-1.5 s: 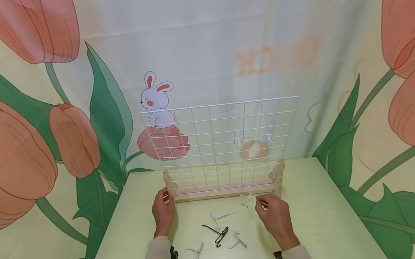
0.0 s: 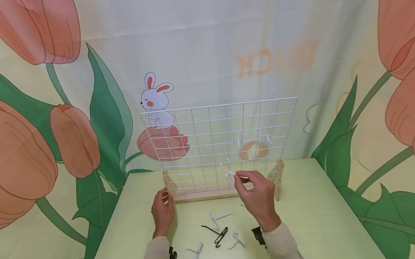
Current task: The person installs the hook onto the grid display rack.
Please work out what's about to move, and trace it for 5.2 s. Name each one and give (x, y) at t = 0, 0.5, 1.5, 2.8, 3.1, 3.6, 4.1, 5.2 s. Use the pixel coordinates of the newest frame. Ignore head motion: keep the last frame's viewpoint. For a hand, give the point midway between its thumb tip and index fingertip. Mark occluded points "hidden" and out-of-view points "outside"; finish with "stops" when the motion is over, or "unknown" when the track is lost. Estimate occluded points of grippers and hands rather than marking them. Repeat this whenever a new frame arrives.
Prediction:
white metal hook: (230, 173) (223, 166) (209, 146) (205, 147) stops
right hand: (234, 172) (226, 165) (210, 146) (204, 149) (203, 151) (208, 158) (220, 171) (235, 213)

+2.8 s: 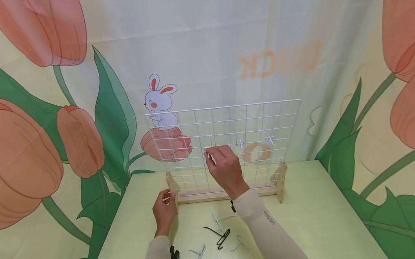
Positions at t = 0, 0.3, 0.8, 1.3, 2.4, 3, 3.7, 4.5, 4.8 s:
right hand: (207, 150) (206, 152) (211, 159) (222, 173) (238, 215) (243, 230) (243, 238) (243, 232) (243, 228)

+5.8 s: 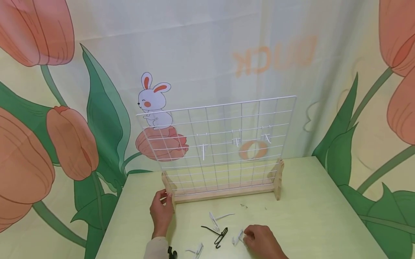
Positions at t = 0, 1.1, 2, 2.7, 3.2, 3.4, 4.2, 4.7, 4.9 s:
white metal hook: (239, 237) (237, 239) (240, 233) (236, 220) (233, 208) (230, 202) (210, 184) (192, 166) (184, 157)
right hand: (241, 228) (240, 232) (241, 227) (237, 214) (232, 199) (231, 194) (212, 178) (193, 165) (187, 158)

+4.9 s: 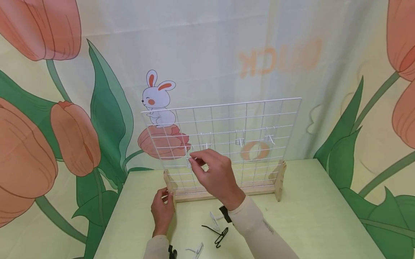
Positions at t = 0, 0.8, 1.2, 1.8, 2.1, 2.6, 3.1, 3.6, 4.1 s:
white metal hook: (189, 156) (173, 136) (173, 135) (171, 138) (171, 140) (171, 143) (172, 146) stops
right hand: (191, 157) (174, 140) (174, 136) (172, 140) (171, 142) (171, 147) (170, 149) (173, 160) (192, 174)

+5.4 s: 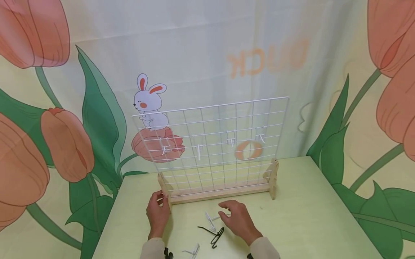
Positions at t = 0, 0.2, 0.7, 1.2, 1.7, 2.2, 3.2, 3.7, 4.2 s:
white metal hook: (211, 219) (211, 219) (211, 219) (211, 220) (211, 220) (213, 219) (220, 202) (231, 192) (246, 185)
right hand: (218, 203) (218, 204) (215, 209) (216, 211) (216, 213) (217, 211) (224, 200) (235, 192) (248, 183)

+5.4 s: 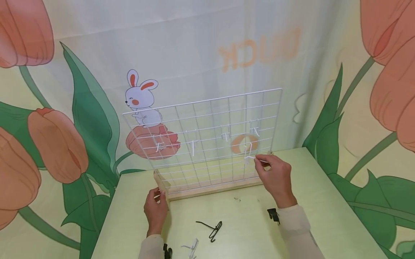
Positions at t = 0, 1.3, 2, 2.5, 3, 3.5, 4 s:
white metal hook: (250, 157) (242, 150) (242, 155) stops
right hand: (252, 157) (242, 150) (239, 156) (239, 158) (241, 163) (240, 175) (227, 193)

